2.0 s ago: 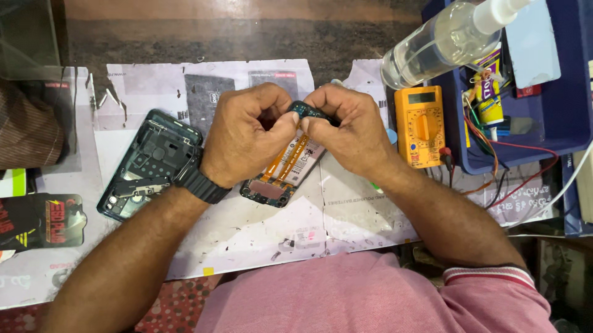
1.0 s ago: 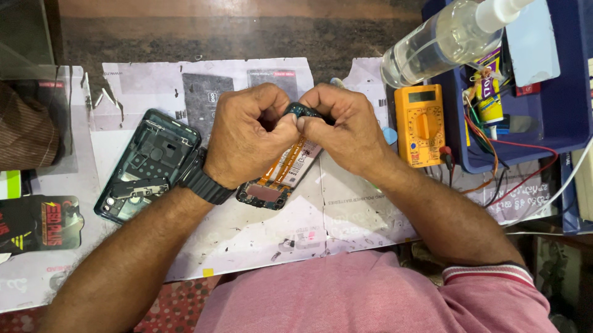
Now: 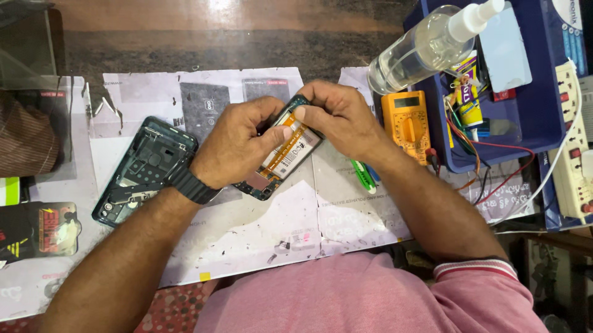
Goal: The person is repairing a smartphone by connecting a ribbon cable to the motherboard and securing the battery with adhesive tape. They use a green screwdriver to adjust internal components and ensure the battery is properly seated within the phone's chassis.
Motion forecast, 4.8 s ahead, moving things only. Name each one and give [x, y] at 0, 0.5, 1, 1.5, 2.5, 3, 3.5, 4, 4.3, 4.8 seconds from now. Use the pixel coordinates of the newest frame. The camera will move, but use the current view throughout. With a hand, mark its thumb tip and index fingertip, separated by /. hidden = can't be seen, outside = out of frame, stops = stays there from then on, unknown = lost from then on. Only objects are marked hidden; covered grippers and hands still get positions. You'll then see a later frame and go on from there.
opened smartphone chassis with battery and orange ribbon cables: [281, 149] [278, 150] [284, 138] [276, 90] [289, 124] [281, 130] [279, 131] [269, 119] [275, 130] [277, 132]
left hand: [287, 130]/[288, 121] [288, 135]/[286, 127] [286, 154]/[280, 132] [234, 80]/[243, 56] [271, 116]/[273, 89] [273, 113]/[267, 93] [279, 113]/[268, 90] [270, 101]/[258, 87] [278, 111]/[268, 92] [279, 113]/[268, 97]
right hand: [298, 112]/[297, 116] [303, 125]/[290, 113] [304, 121]/[302, 107] [318, 112]/[320, 86] [290, 109]/[285, 101] [294, 111]/[284, 108] [290, 122]/[280, 114] [285, 138]/[275, 124] [286, 123]/[275, 104] [288, 113]/[285, 109]

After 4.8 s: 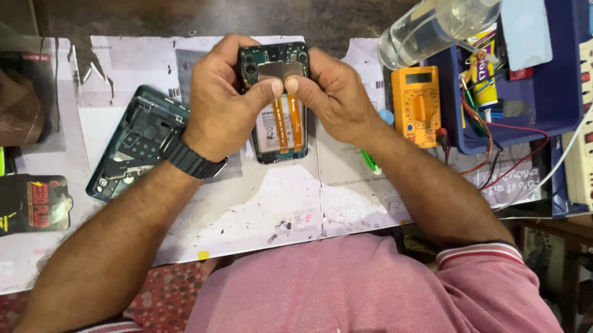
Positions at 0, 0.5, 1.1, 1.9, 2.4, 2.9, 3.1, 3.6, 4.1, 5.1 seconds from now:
opened smartphone chassis with battery and orange ribbon cables: [277, 105] [273, 88] [263, 59] [260, 53] [259, 51] [258, 64] [258, 81] [282, 129] [282, 143] [256, 150]
small black speaker module with metal plate: [128, 171] [128, 171] [128, 171] [128, 171] [128, 171] [128, 171] [128, 171] [128, 171] [128, 171] [130, 154]
left hand: [280, 83]/[268, 64] [281, 77]/[272, 55] [277, 81]/[269, 51] [279, 90]/[265, 42] [275, 90]/[262, 43] [254, 51]/[260, 32] [263, 62]/[270, 50] [248, 28]/[229, 35] [165, 88]/[130, 66] [131, 163]/[132, 138]
right hand: [290, 84]/[286, 79] [286, 95]/[279, 81] [288, 106]/[284, 83] [289, 111]/[278, 82] [294, 111]/[282, 89] [294, 106]/[289, 105] [315, 98]/[321, 80] [299, 113]/[293, 92] [294, 132]/[299, 102] [278, 151]/[281, 103]

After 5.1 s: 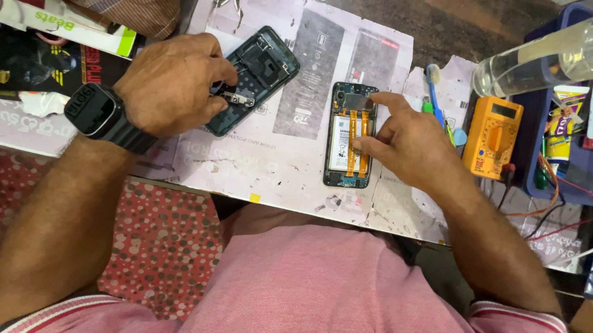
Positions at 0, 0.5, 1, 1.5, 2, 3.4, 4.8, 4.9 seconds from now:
opened smartphone chassis with battery and orange ribbon cables: [351, 135] [351, 135] [351, 135] [351, 135] [351, 135] [347, 119] [353, 114] [353, 114]
small black speaker module with metal plate: [232, 96] [230, 96] [234, 98] [336, 121] [362, 127] [374, 145] [342, 159] [342, 159]
left hand: [220, 105]/[229, 82] [220, 102]/[224, 83] [223, 105]/[223, 85] [319, 131]/[321, 109] [343, 137]/[344, 112] [315, 172]/[350, 69] [320, 169]/[323, 146] [321, 169]/[322, 147]
right hand: [358, 144]/[376, 100] [354, 145]/[372, 100] [364, 146]/[381, 121] [349, 150]/[359, 109] [353, 142]/[359, 119] [378, 157]/[387, 140] [354, 177]/[357, 153] [353, 178]/[358, 153]

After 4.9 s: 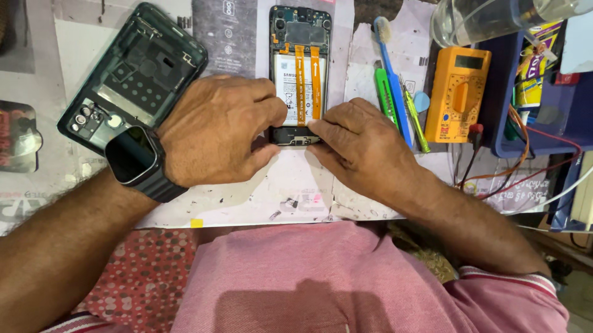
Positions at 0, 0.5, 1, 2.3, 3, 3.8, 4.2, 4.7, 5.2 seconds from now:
opened smartphone chassis with battery and orange ribbon cables: [300, 77] [300, 77] [299, 83] [316, 69] [308, 43] [316, 44] [315, 44] [315, 47] [310, 37]
small black speaker module with metal plate: [296, 136] [298, 136] [297, 141] [308, 138] [307, 119] [318, 115] [318, 117] [318, 119] [321, 110]
left hand: [274, 152]/[269, 125] [274, 155]/[270, 124] [283, 157]/[272, 131] [299, 86]/[266, 24] [309, 89]/[322, 33] [292, 99]/[330, 26] [291, 100]/[331, 29] [292, 102]/[329, 31] [300, 104]/[320, 21]
right hand: [315, 153]/[313, 124] [327, 124]/[330, 98] [316, 51]/[323, 1] [334, 39]/outside [345, 116]/[377, 70] [333, 132]/[338, 97] [334, 133]/[336, 102] [334, 132]/[335, 102] [338, 125]/[351, 80]

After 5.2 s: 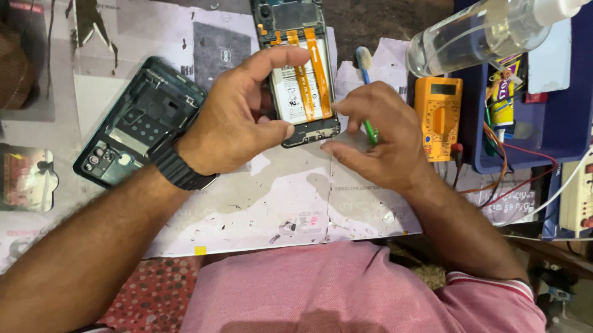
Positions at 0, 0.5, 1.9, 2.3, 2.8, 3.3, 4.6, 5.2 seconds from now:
left hand: [291, 128]/[305, 56] [298, 134]/[313, 66] [300, 132]/[308, 69] [289, 113]/[306, 68] [282, 109]/[304, 68] [296, 132]/[305, 67] stops
right hand: [328, 146]/[336, 105] [333, 133]/[321, 110] [331, 134]/[326, 92] [322, 143]/[324, 109] [318, 142]/[319, 114] [328, 132]/[333, 80] [324, 131]/[313, 110] [323, 135]/[314, 117]

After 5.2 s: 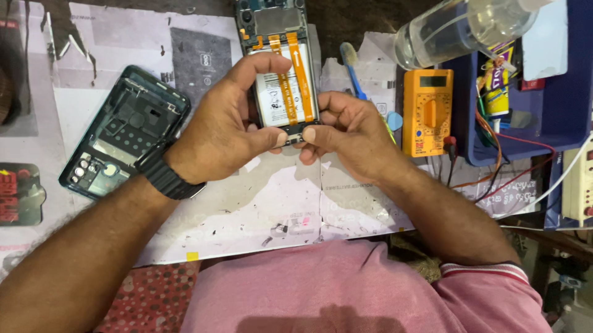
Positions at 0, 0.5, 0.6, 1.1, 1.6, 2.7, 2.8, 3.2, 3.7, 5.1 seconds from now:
opened smartphone chassis with battery and orange ribbon cables: [279, 67] [276, 72] [277, 70] [274, 81] [273, 83] [275, 75] [280, 79] [279, 92] [277, 101] [264, 111]
small black speaker module with metal plate: [294, 134] [292, 136] [293, 136] [286, 140] [282, 142] [286, 137] [288, 141] [279, 150] [278, 156] [270, 162]
yellow-green precision screwdriver: hidden hidden hidden [382, 120] [383, 119] [338, 68] [334, 68] [330, 79] [324, 83] [488, 181]
left hand: [281, 136]/[287, 67] [280, 137]/[287, 69] [279, 136]/[286, 71] [274, 139]/[284, 80] [272, 140]/[283, 81] [273, 137]/[286, 70] [274, 141]/[287, 63] [263, 113]/[261, 59] [258, 116]/[254, 65] [257, 126]/[256, 101]
right hand: [308, 133]/[298, 115] [311, 129]/[302, 109] [323, 119]/[316, 102] [386, 129]/[392, 110] [383, 134]/[383, 108] [307, 86]/[311, 75] [302, 86]/[305, 79] [301, 97]/[309, 92] [294, 107]/[304, 110] [431, 117]/[461, 81]

